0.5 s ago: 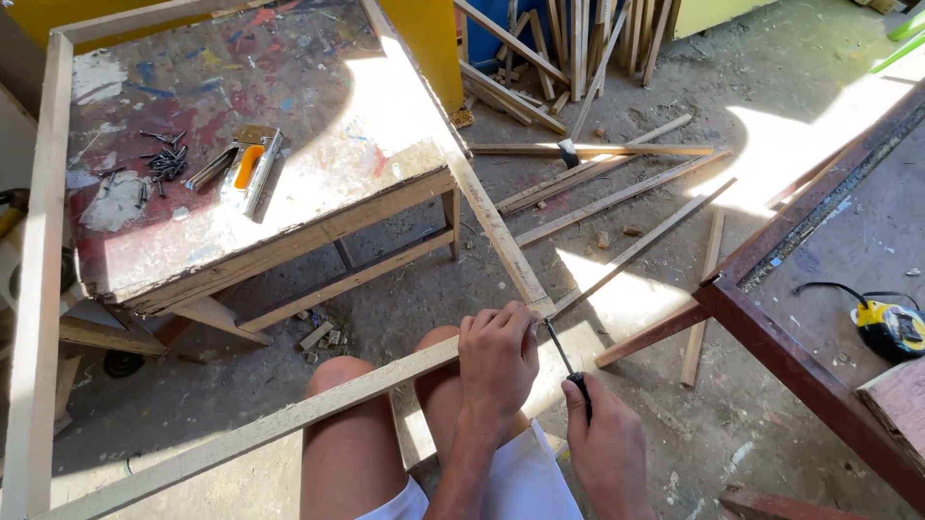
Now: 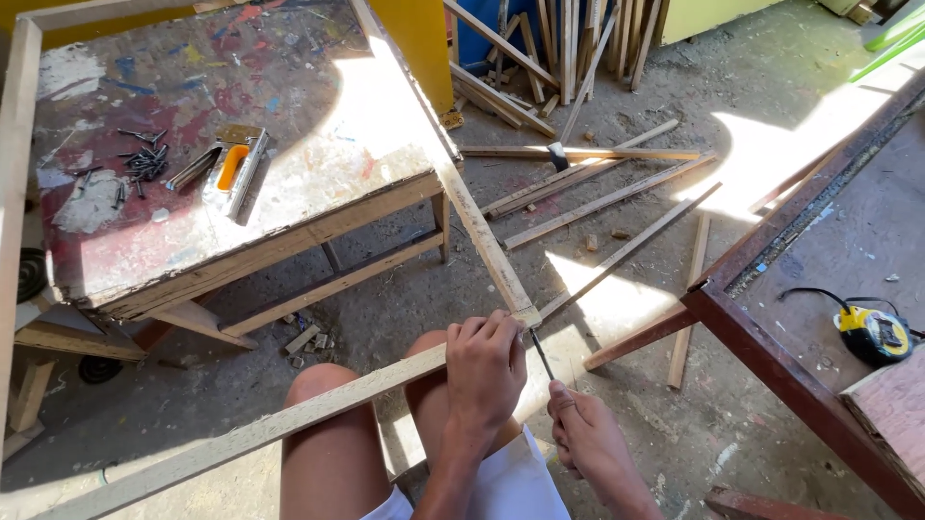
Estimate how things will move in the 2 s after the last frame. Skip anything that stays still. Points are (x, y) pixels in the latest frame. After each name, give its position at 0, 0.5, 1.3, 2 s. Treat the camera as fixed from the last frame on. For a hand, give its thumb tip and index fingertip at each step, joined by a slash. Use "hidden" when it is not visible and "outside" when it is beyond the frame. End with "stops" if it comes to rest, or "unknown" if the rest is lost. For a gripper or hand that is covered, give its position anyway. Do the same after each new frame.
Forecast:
right hand: (557, 381)/(558, 426) (571, 376)/(558, 408) (556, 382)/(561, 425) (577, 368)/(568, 409)

